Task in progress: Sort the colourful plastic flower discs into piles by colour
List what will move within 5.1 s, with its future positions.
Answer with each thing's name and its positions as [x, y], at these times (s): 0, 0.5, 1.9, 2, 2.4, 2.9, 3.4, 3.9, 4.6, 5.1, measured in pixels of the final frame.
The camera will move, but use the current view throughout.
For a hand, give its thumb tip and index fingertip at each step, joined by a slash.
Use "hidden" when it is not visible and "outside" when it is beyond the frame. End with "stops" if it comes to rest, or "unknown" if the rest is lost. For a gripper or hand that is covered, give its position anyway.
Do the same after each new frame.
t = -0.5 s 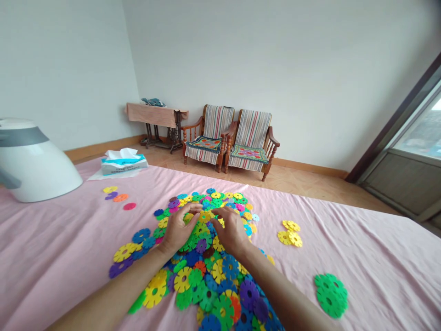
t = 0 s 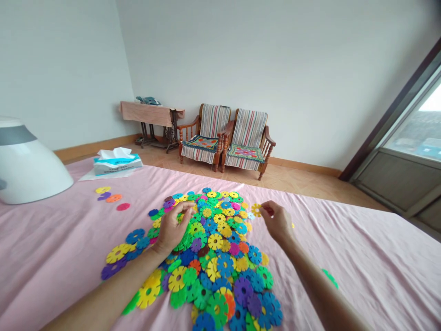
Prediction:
yellow flower disc: [256, 210] [283, 220] stops
green flower disc: hidden hidden hidden hidden hidden [211, 252] [295, 249] [333, 287] stops
green flower disc: hidden hidden hidden hidden hidden hidden hidden hidden [206, 249] [292, 245]
left hand: [192, 210]/[194, 207] [192, 210]/[194, 207] [178, 203]/[180, 202] [178, 202]/[180, 201] stops
right hand: [263, 210]/[261, 212] [289, 218]/[286, 215] [188, 253]/[191, 255] [196, 248]/[196, 252] [219, 251]/[219, 259] [211, 258]/[209, 255] [294, 241]/[293, 248] [301, 247]/[306, 259] [208, 257]/[207, 257] [292, 241]/[289, 245]

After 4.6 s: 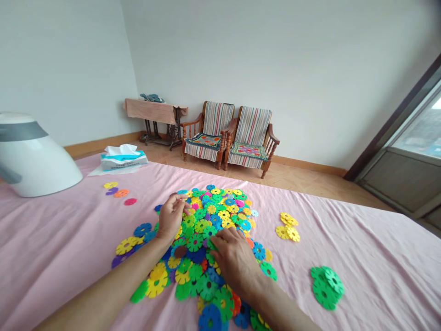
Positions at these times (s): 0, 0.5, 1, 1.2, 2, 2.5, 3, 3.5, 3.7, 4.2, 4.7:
green flower disc: [212, 244] [296, 242] [337, 273] [337, 273] [337, 273] [337, 273] hidden hidden hidden hidden hidden
green flower disc: hidden hidden hidden hidden [224, 229] [326, 255] [327, 259] [327, 263] stops
yellow flower disc: hidden hidden hidden hidden hidden hidden hidden [224, 214] [223, 214] [269, 207] [287, 217]
right hand: [213, 251]/[212, 252] [295, 238]/[292, 242] [323, 245]/[319, 248] [274, 241]/[271, 243] [228, 233]/[221, 234] [327, 249]/[322, 253] [300, 238]/[295, 240] [225, 217]/[230, 215] [222, 217]/[227, 213] [271, 204]/[272, 208] [292, 210]/[290, 212]

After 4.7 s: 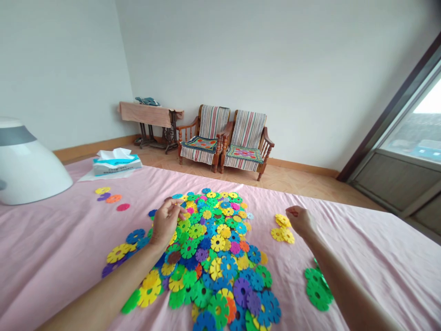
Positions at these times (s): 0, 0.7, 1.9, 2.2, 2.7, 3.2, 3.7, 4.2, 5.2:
yellow flower disc: hidden [231, 195] [276, 215] [290, 221] stops
yellow flower disc: hidden hidden hidden hidden [224, 212] [242, 210] [274, 220] [278, 220] [278, 220]
left hand: [182, 204]/[183, 203] [180, 204]/[182, 203] [182, 203]/[183, 203] [182, 204]/[184, 204] [183, 203]/[184, 203] [182, 204]/[184, 204] [182, 204]/[184, 205] [194, 214]/[196, 213] [224, 241]/[223, 246]
right hand: [286, 212]/[284, 214] [234, 198]/[231, 194] [276, 207]/[272, 208] [231, 212]/[231, 211] [224, 215]/[227, 219] [248, 210]/[245, 213] [277, 217]/[275, 218] [224, 265]/[220, 241] [236, 260]/[233, 257]

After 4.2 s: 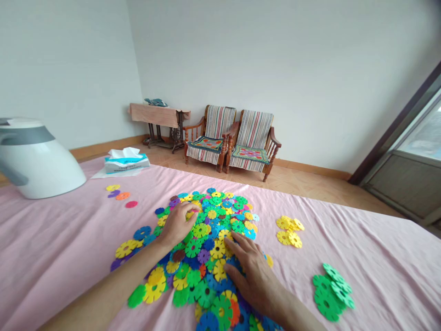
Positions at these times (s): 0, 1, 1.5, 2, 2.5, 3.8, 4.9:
green flower disc: hidden [234, 251] [299, 240] [336, 270] [336, 270] hidden hidden
left hand: [198, 213]/[201, 212] [228, 242]/[227, 247] [211, 220]/[211, 223] [210, 219]/[209, 222] [208, 218]/[209, 219] stops
right hand: [228, 266]/[224, 242] [240, 262]/[237, 259] [301, 238]/[301, 243] [332, 249]/[336, 260] [259, 243]/[253, 240] unknown

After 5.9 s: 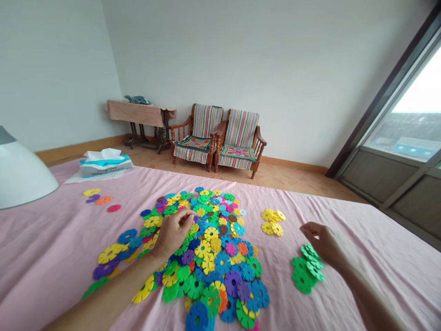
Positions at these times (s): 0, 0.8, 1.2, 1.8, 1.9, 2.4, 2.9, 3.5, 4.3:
yellow flower disc: hidden hidden hidden [233, 237] [233, 237] [233, 237] [233, 235] [276, 218] [274, 218]

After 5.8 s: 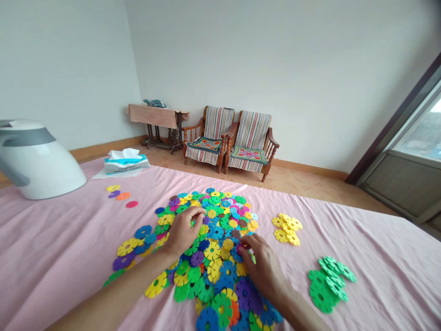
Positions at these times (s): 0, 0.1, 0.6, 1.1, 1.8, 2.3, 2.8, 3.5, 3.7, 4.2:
left hand: [204, 215]/[207, 214] [209, 217]/[212, 210] [216, 244]/[224, 235] [197, 210]/[200, 208] [194, 212]/[196, 216] [212, 210]/[214, 209] unknown

